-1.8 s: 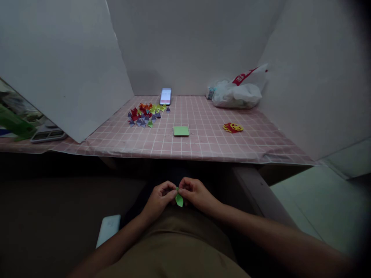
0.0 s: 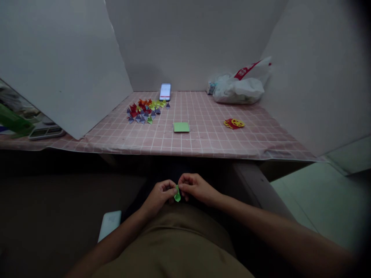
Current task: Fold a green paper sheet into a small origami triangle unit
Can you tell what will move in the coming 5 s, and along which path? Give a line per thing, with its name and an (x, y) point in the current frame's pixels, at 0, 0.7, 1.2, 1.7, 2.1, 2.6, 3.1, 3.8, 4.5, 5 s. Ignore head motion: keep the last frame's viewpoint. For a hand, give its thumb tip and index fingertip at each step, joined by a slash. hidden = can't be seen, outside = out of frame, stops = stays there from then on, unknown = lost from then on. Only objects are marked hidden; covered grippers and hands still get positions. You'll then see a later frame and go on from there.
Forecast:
folded green paper: (177, 195) (177, 193) (178, 194) (179, 197) (176, 189) (176, 191) (175, 184) (175, 182) (176, 183) (177, 185)
left hand: (179, 190)/(177, 193) (178, 186)/(177, 192) (179, 187)/(178, 192) (181, 190)/(179, 194) (174, 184)/(173, 187) (171, 184)/(173, 186) (169, 182)/(170, 183) (175, 182)/(169, 184) (181, 185)/(178, 183) (176, 179)/(177, 183)
right hand: (177, 186)/(180, 188) (176, 187)/(180, 188) (178, 188)/(181, 190) (177, 187)/(180, 191) (176, 183)/(179, 187) (175, 189)/(178, 194) (174, 188)/(179, 192) (178, 184)/(179, 181) stops

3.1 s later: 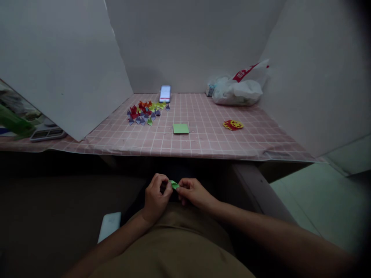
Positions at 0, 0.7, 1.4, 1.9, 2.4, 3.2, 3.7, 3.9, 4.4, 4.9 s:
left hand: (169, 183)/(170, 184) (175, 183)/(169, 185) (180, 186)/(178, 184) (175, 180)/(177, 184) (178, 184)/(176, 183) (174, 182)/(175, 185) (173, 181)/(175, 187) (174, 181)/(176, 188) stops
right hand: (174, 189)/(179, 193) (177, 185)/(179, 182) (177, 183)/(179, 183) (176, 184)/(179, 184) (177, 183)/(179, 184) (176, 184)/(178, 187) stops

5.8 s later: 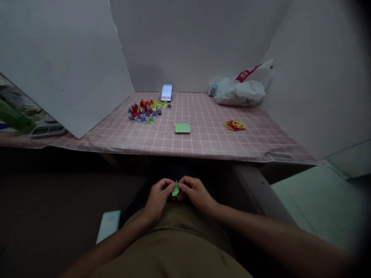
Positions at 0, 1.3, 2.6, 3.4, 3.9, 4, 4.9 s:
folded green paper: (176, 190) (177, 195) (175, 186) (176, 184) stops
left hand: (176, 183)/(176, 188) (179, 186)/(178, 192) (175, 187)/(174, 182) (173, 182)/(169, 178) (174, 185)/(172, 180) (176, 187)/(173, 181) (175, 187)/(172, 185)

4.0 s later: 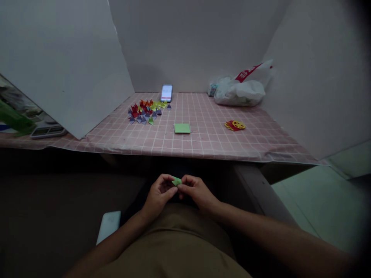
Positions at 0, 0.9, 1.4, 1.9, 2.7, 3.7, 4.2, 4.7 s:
folded green paper: (177, 182) (175, 183) (173, 185) (174, 186) (174, 190) (177, 187) (178, 189) (179, 190)
left hand: (176, 187)/(173, 182) (175, 187)/(172, 186) (175, 185)/(169, 182) (175, 184)/(173, 184) (175, 184)/(174, 188) (181, 188)/(178, 194) (181, 191)/(176, 197) (177, 186)/(175, 194)

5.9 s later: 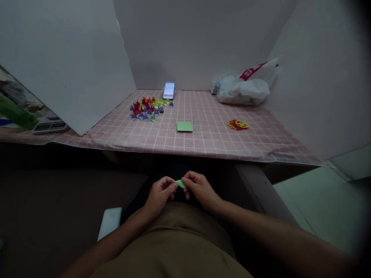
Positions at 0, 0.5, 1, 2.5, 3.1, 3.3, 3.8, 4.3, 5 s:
left hand: (178, 183)/(175, 187) (179, 183)/(177, 188) (180, 183)/(177, 191) (174, 178)/(175, 190) (178, 186)/(179, 182) (174, 182)/(174, 184) stops

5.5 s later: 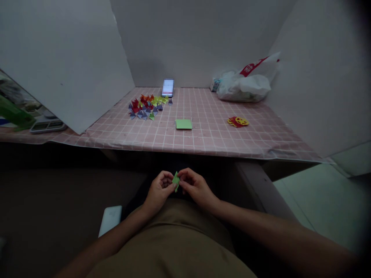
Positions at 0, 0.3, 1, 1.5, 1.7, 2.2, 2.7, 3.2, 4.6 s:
left hand: (178, 184)/(173, 180) (178, 184)/(173, 179) (178, 184)/(172, 177) (174, 179)/(176, 181) (175, 180)/(177, 181) (174, 178)/(178, 182) (177, 181)/(176, 182) (178, 182)/(177, 185) (180, 185)/(176, 191)
right hand: (178, 182)/(178, 178) (178, 182)/(178, 176) (178, 183)/(178, 182) (179, 182)/(181, 183) (178, 182)/(180, 183) stops

